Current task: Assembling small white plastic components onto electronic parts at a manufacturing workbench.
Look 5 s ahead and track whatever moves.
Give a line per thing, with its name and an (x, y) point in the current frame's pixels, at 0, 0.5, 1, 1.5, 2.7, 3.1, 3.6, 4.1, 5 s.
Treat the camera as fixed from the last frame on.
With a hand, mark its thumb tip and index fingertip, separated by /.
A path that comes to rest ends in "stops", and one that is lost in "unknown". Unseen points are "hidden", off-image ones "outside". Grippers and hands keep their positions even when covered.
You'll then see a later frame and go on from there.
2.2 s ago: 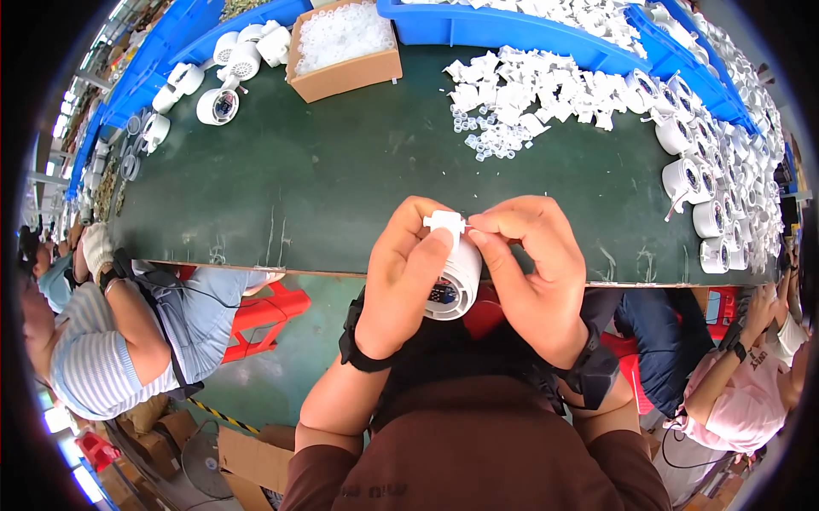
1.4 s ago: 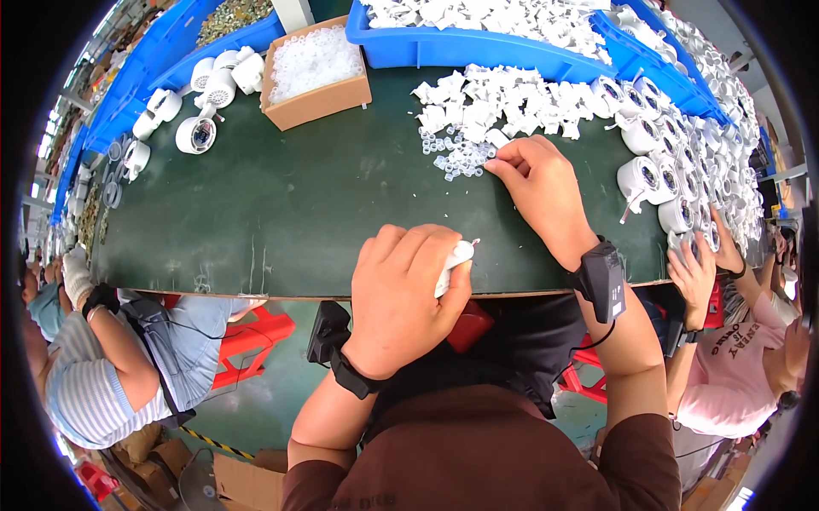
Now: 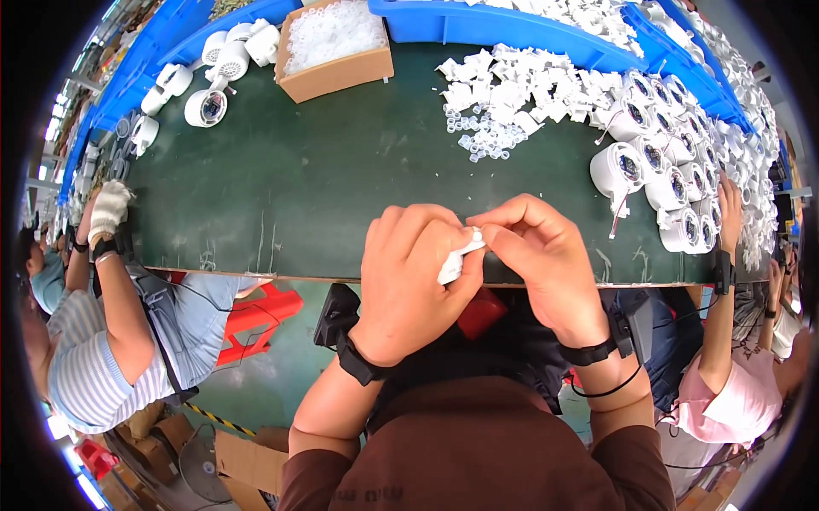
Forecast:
white cylindrical housing with wire: (457, 259) (224, 158) (150, 131) stops
white cylindrical housing with wire: (617, 170) (638, 157) (521, 249) (455, 264) (473, 251) (470, 259) (481, 250) (505, 279) (530, 255)
small white plastic cover: hidden hidden hidden hidden hidden hidden (575, 165) (535, 211) (534, 219)
left hand: (465, 253)/(464, 236) (329, 181)/(280, 132) (522, 287)/(512, 181) (457, 284)/(470, 218) (471, 239)/(470, 227) (468, 244)/(468, 233) (476, 238)/(476, 227) (502, 252)/(506, 240) (514, 230)/(524, 238)
right hand: (488, 232)/(477, 222) (612, 173)/(648, 143) (541, 265)/(516, 242) (498, 234)/(489, 213) (571, 98)/(572, 78) (554, 93)/(551, 82) (573, 173)/(586, 159) (550, 216)/(554, 191) (550, 237)/(535, 204)

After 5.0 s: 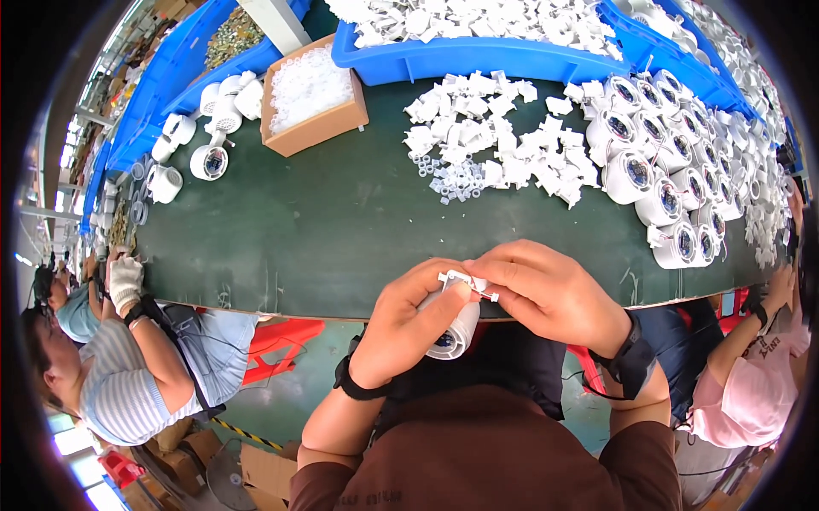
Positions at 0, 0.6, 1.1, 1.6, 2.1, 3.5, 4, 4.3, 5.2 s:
white cylindrical housing with wire: (449, 326) (445, 277) (452, 284) (447, 293) (445, 294) (443, 300) (274, 219) (241, 198) (241, 198)
white cylindrical housing with wire: (627, 176) (627, 176) (627, 176) (627, 176) (627, 176) (627, 176) (630, 168) (621, 188) (433, 314)
small white plastic cover: (476, 280) (443, 283) (444, 280) (423, 284) (423, 284) (432, 286) hidden hidden hidden
left hand: (458, 290)/(472, 295) (426, 286)/(426, 250) (428, 299)/(431, 265) (430, 297)/(425, 267) (424, 296)/(410, 277) (433, 294)/(424, 282) (355, 257)/(286, 212) (406, 282)/(384, 233) (445, 320)/(440, 291)
right hand: (497, 292)/(473, 268) (447, 308)/(440, 261) (447, 307)/(444, 270) (446, 302)/(434, 274) (446, 217)/(439, 207) (446, 280)/(435, 270) (615, 180)/(644, 153) (619, 207)/(642, 166) (453, 331)/(438, 319)

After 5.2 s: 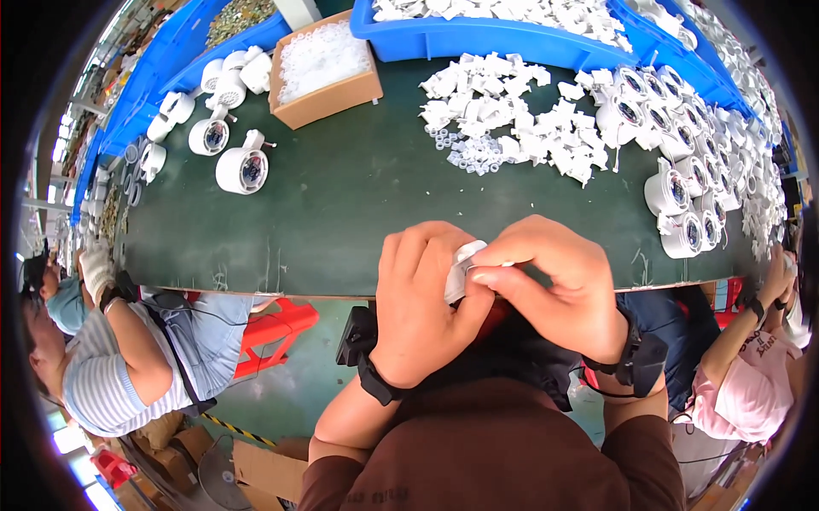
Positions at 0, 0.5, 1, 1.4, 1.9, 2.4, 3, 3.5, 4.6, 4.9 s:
white cylindrical housing with wire: (461, 271) (494, 277) (451, 255) (436, 261) (439, 248) (445, 253) (434, 261) (438, 273) (450, 274) (292, 129)
small white plastic cover: hidden hidden (560, 153) (563, 155) (460, 250) (453, 244) (441, 249) (450, 259) (462, 257) hidden
left hand: (475, 276)/(473, 242) (490, 268)/(491, 248) (461, 246)/(457, 236) (443, 244)/(440, 235) (440, 253)/(444, 218) (447, 266)/(451, 230) (439, 262)/(438, 239) (448, 268)/(440, 247) (454, 261)/(452, 249) (385, 219)/(347, 160)
right hand: (491, 279)/(481, 263) (514, 265)/(510, 257) (558, 166)/(560, 140) (563, 179)/(555, 145) (466, 274)/(456, 228) (458, 273)/(463, 232) (482, 178)/(478, 173) (478, 236)/(470, 228) (484, 246)/(474, 233) (612, 119)/(636, 98)

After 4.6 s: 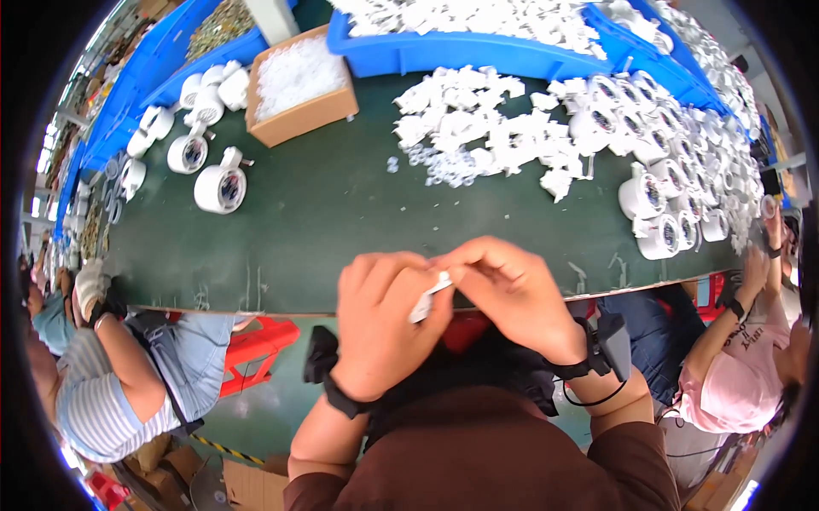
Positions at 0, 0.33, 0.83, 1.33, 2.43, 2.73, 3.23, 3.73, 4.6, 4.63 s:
white cylindrical housing with wire: (427, 299) (258, 159) (271, 150) stops
white cylindrical housing with wire: (591, 129) (599, 120) (605, 141) (440, 283) (433, 302) (436, 296) (439, 299) (470, 310) (381, 297) (381, 296)
small white plastic cover: hidden hidden hidden hidden hidden (556, 183) (556, 193) (522, 239) (411, 290) (411, 288)
left hand: (431, 285)/(428, 274) (358, 244)/(317, 183) (421, 287)/(416, 242) (454, 299)/(439, 251) (440, 291)/(438, 273) (448, 283)/(445, 269) (448, 280)/(447, 270) (481, 284)/(485, 271) (389, 294)/(392, 266) (389, 295)/(391, 264)
right hand: (461, 269)/(450, 257) (592, 131)/(616, 109) (611, 159)/(620, 124) (470, 275)/(441, 295) (457, 287)/(453, 279) (552, 207)/(557, 190) (569, 196)/(567, 169) (536, 238)/(520, 213) (421, 316)/(409, 272) (419, 314)/(406, 272)

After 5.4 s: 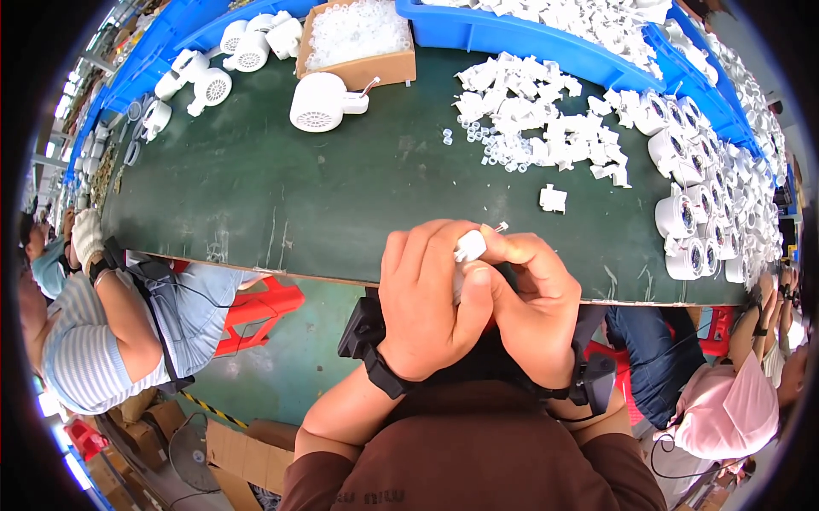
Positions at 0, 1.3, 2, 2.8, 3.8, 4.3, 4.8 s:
white cylindrical housing with wire: (463, 266) (471, 269) (459, 269) (233, 126) stops
white cylindrical housing with wire: (676, 213) (676, 213) (676, 213) (687, 189) (494, 257) (477, 280) (455, 263)
small white plastic cover: (470, 245) (480, 257) (509, 244) hidden hidden hidden hidden
left hand: (478, 265)/(472, 230) (479, 264)/(477, 243) (498, 254)/(503, 236) (495, 218)/(490, 155) (536, 261)/(535, 224) (501, 267)/(500, 240) (465, 255)/(467, 242)
right hand: (479, 275)/(481, 240) (498, 256)/(489, 242) (520, 235)/(508, 226) (694, 192)/(714, 179) (559, 273)/(556, 226) (493, 268)/(493, 250) (488, 249)/(485, 242)

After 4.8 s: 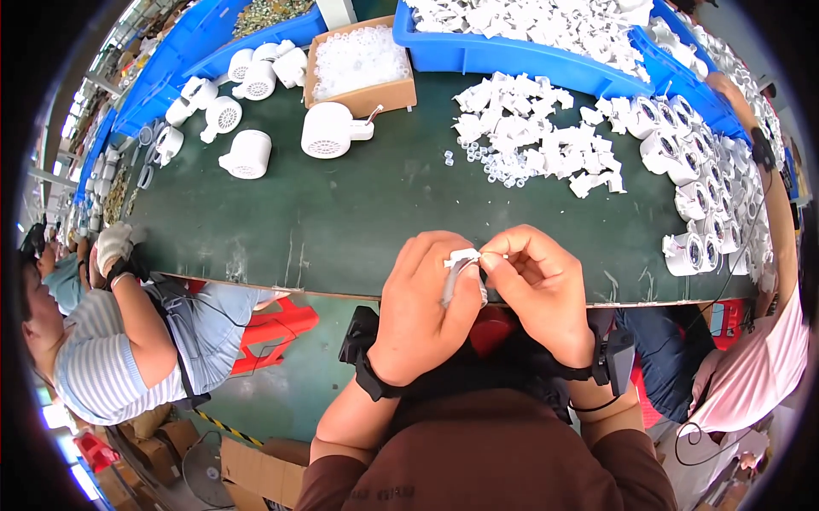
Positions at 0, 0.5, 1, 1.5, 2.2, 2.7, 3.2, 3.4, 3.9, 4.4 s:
white cylindrical housing with wire: (461, 278) (450, 289) (459, 286) (476, 306) (472, 307) (449, 270) (457, 275) (455, 274) (452, 276) (459, 287)
small white plastic cover: hidden hidden (512, 139) (506, 263) (502, 255) (470, 276) (455, 266) (456, 264) (457, 265) (468, 272)
left hand: (467, 269)/(468, 258) (454, 270)/(457, 267) (466, 270)/(466, 266) (483, 284)/(489, 276) (478, 289)/(485, 279) (449, 275)/(458, 245) (458, 282)/(462, 250) (461, 280)/(459, 252) (457, 278)/(454, 256) (463, 285)/(461, 262)
right hand: (487, 264)/(485, 257) (555, 170)/(556, 163) (530, 149)/(517, 136) (520, 282)/(515, 264) (506, 275)/(500, 233) (473, 298)/(469, 257) (463, 292)/(468, 258) (462, 291)/(466, 257) (465, 177)/(460, 169) (495, 254)/(487, 241)

